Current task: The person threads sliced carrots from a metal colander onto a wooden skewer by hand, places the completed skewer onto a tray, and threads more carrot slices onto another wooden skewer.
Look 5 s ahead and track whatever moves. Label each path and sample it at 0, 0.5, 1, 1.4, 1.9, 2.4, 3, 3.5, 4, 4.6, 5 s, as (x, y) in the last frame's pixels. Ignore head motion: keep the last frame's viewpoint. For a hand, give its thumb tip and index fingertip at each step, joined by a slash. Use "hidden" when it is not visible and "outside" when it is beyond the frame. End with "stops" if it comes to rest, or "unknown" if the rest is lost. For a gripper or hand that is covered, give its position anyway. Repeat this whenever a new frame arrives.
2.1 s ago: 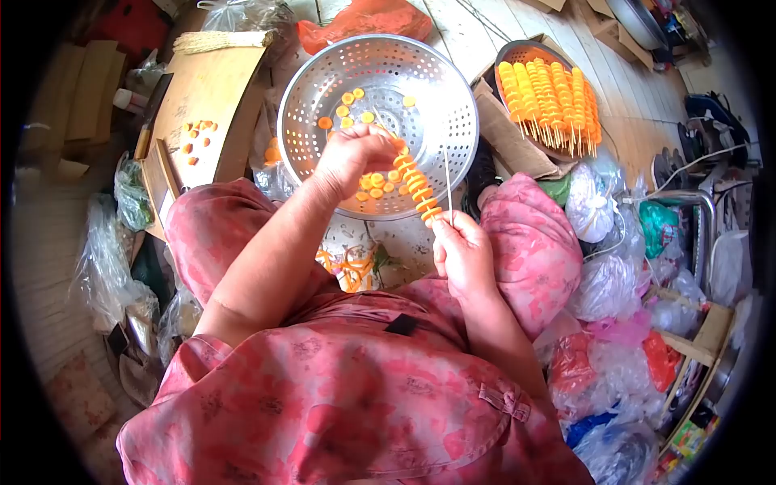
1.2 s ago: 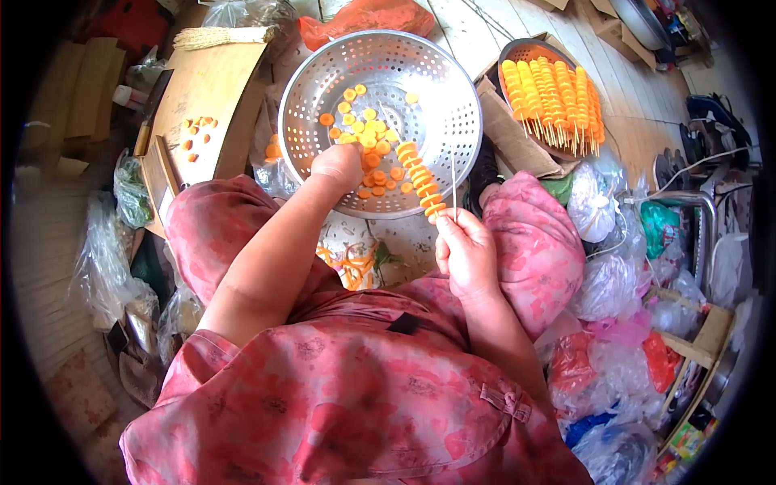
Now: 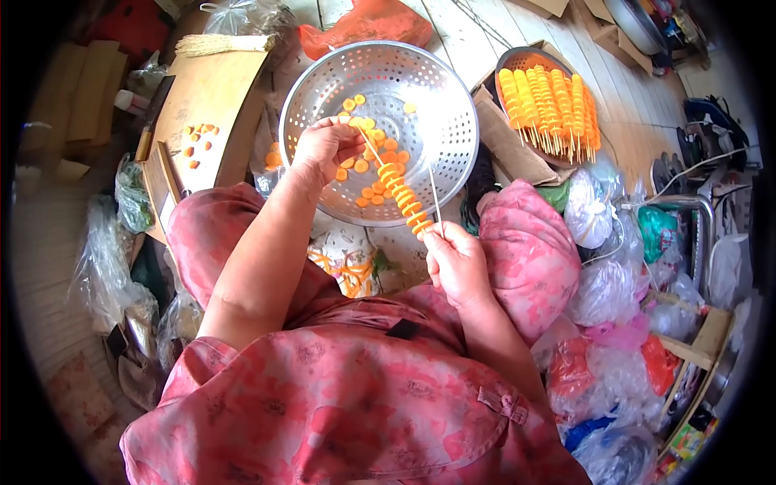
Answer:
wooden skewer stacked with carrot slices: (401, 195) (404, 195) (416, 190) (426, 183) (412, 187) (401, 194) (406, 194) (417, 189) (434, 178) (405, 190) (401, 189)
thin wooden skewer: (435, 199) (439, 197) (451, 192) (461, 188) (447, 191) (437, 199) (443, 197) (451, 191) (468, 185) (445, 195) (441, 196)
left hand: (355, 129)/(353, 123) (360, 130)/(357, 126) (391, 153)/(390, 153) (359, 133)/(359, 132) (360, 169)/(356, 164) (355, 129)/(354, 123) (365, 133)/(364, 132) (391, 142)/(391, 142) (389, 157)/(382, 154) (362, 121)/(361, 118) (358, 121)/(355, 117)
right hand: (428, 233)/(422, 240) (432, 234)/(426, 241) (440, 230)/(431, 236) (445, 223)/(436, 228) (437, 227)/(428, 232) (430, 236)/(424, 243) (434, 236)/(427, 242) (439, 229)/(430, 232) (453, 219)/(444, 223) (437, 233)/(429, 240) (433, 235)/(426, 241)

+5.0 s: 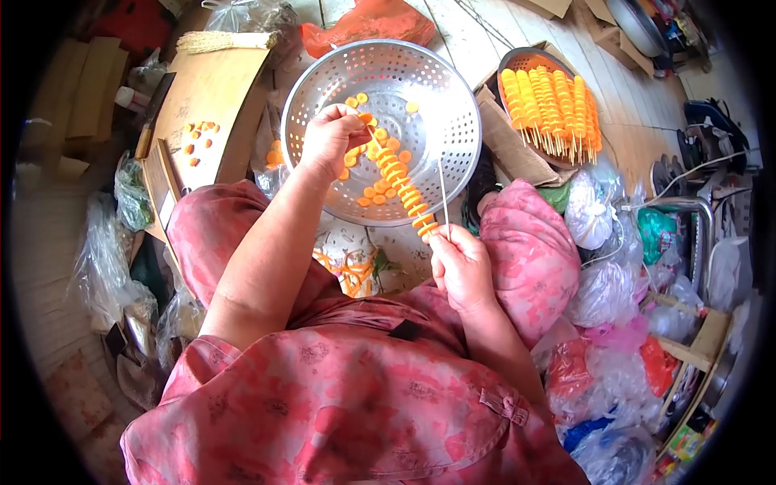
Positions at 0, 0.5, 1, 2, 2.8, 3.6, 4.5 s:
wooden skewer stacked with carrot slices: (404, 189) (415, 185) (418, 180) (398, 188) hidden (416, 175) (397, 190)
left hand: (361, 120)/(358, 117) (386, 133)/(387, 136) (374, 123)/(377, 125) (351, 121)/(350, 116) (380, 125)/(383, 126) (358, 152)/(358, 144) (356, 127)/(354, 124)

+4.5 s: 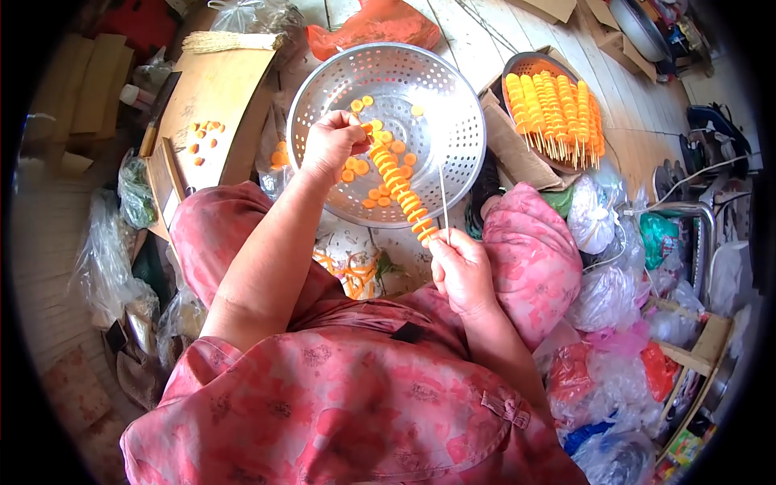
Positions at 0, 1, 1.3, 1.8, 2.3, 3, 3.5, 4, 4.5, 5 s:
wooden skewer stacked with carrot slices: (403, 192) (411, 183) (409, 185) (401, 189) (407, 188) (410, 187) (407, 186) (399, 203) (384, 216) (384, 231)
thin wooden skewer: (444, 201) (453, 195) (450, 196) (444, 201) (448, 199) (447, 198) (435, 195) (435, 215) (425, 215) (415, 219)
left hand: (362, 129)/(360, 126) (361, 155)/(358, 154) (362, 163)/(360, 160) (360, 131)/(357, 127) (374, 131)/(376, 133) (378, 134)/(386, 137) (375, 129)/(389, 136) (363, 141)/(379, 143) (340, 154)/(357, 156) (337, 163)/(353, 168)
right hand: (434, 239)/(428, 247) (440, 231)/(432, 235) (437, 231)/(431, 237) (435, 239)/(428, 246) (438, 237)/(430, 244) (436, 241)/(430, 245) (435, 245)/(435, 249) (433, 267)/(425, 270) (418, 279)/(413, 284) (417, 284)/(416, 289)

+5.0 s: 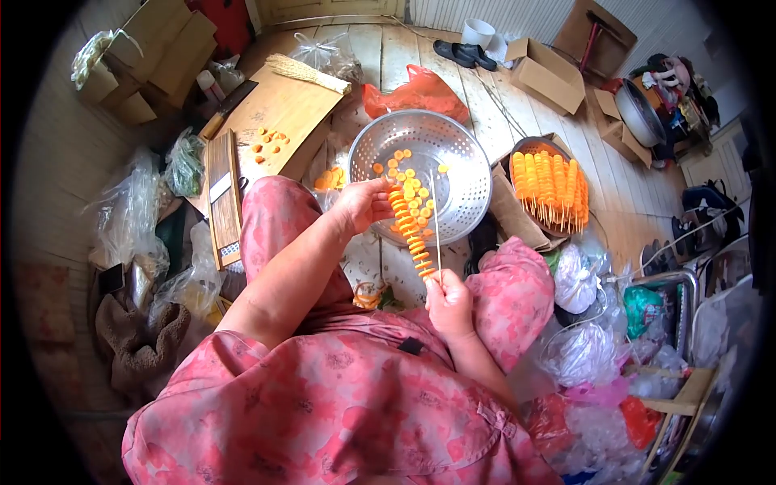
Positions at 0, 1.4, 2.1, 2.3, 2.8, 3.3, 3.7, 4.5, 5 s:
wooden skewer stacked with carrot slices: (412, 234) (466, 209) (463, 217) (462, 216) (436, 216) (429, 214) (430, 212) (448, 211) (444, 213)
thin wooden skewer: (436, 228) (491, 213) (490, 220) (489, 220) (463, 226) (456, 224) (459, 226) (476, 225) (471, 226)
left hand: (390, 179)/(398, 188) (426, 213)/(421, 208) (430, 214)/(427, 206) (429, 214)/(426, 208) (413, 166)/(413, 163) (407, 166)/(407, 161) (411, 168)/(412, 167) (409, 192)/(406, 194) (394, 222)/(393, 218)
right hand: (430, 279)/(428, 283) (472, 254)/(465, 256) (470, 261)/(463, 262) (470, 260)/(462, 261) (450, 261)/(443, 264) (446, 261)/(439, 266) (446, 262)/(440, 266) (460, 256)/(453, 258) (458, 257)/(450, 259)

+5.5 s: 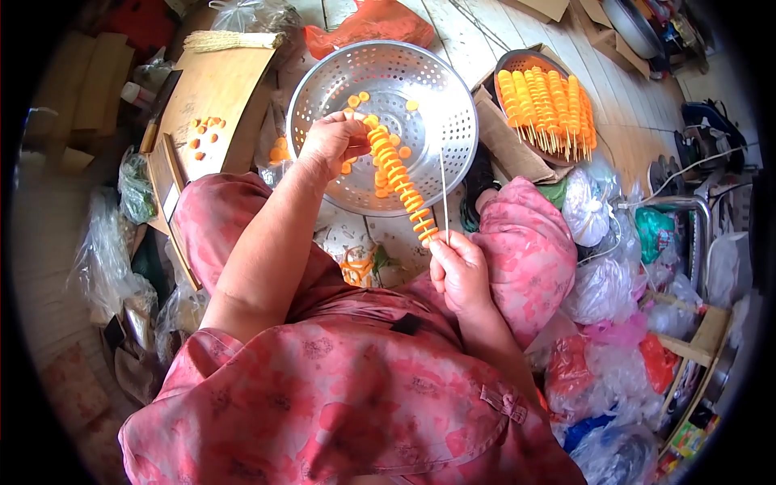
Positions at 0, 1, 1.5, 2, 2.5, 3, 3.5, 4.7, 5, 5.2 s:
wooden skewer stacked with carrot slices: (401, 183) (403, 192) (464, 152) (562, 105) (574, 107) stops
thin wooden skewer: (444, 194) (443, 197) (506, 159) (587, 109) (571, 105) (599, 116) (458, 187) (392, 184) (400, 191) (407, 186)
round carrot slice: hidden hidden hidden hidden hidden hidden hidden (364, 127) (384, 163) (418, 201)
left hand: (366, 124)/(366, 120) (371, 128)/(372, 132) (380, 99)/(373, 83) (390, 90)/(392, 80) (410, 81)/(407, 83) (390, 106)/(385, 96) (377, 169)/(389, 162) (362, 128)/(358, 123) (377, 147)/(375, 141) (412, 201)/(412, 195)
right hand: (436, 240)/(428, 246) (433, 245)/(426, 249) (488, 213)/(477, 215) (571, 139)/(565, 141) (564, 132)/(558, 134) (590, 155)/(580, 155) (465, 216)/(446, 214) (419, 233)/(406, 243) (424, 230)/(409, 239) (424, 221)/(409, 229)

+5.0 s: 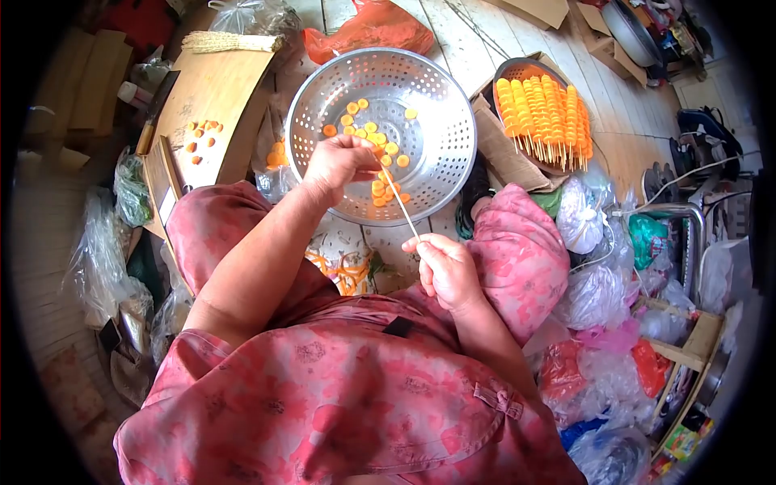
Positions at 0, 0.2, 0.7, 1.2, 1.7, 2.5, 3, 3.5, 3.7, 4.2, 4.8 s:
thin wooden skewer: (399, 202) (406, 198) (385, 189) (409, 187) (406, 192) (400, 198) (390, 199) (378, 211) (374, 207) (350, 221) (366, 236)
metal colander: (381, 136) (381, 136) (381, 136) (381, 136) (382, 133) (375, 157) (362, 189) (358, 195) stops
round carrot slice: (383, 173) (417, 213) (408, 232) (424, 235) (422, 245) (413, 247) (402, 249) (400, 256) (398, 252) (385, 264) (396, 271)
round carrot slice: hidden hidden hidden hidden hidden hidden hidden hidden hidden (313, 163) (325, 181)
left hand: (377, 158)/(375, 152) (411, 213)/(410, 206) (403, 236)/(404, 229) (296, 185)/(301, 185) (331, 188)/(343, 185) (319, 200)/(334, 196) (268, 213)/(278, 216) (309, 182)/(311, 168) (312, 181)/(313, 171) (310, 165)/(311, 163) (322, 186)/(320, 180)
right hand: (422, 242)/(407, 250) (423, 233)/(408, 240) (412, 245)/(400, 246) (429, 248)/(415, 246) (426, 257)/(413, 255) (418, 261)/(405, 254) (406, 269)/(393, 263) (408, 272)/(395, 267) (408, 266)/(394, 263) (397, 276)/(381, 272) (407, 280)/(392, 281)

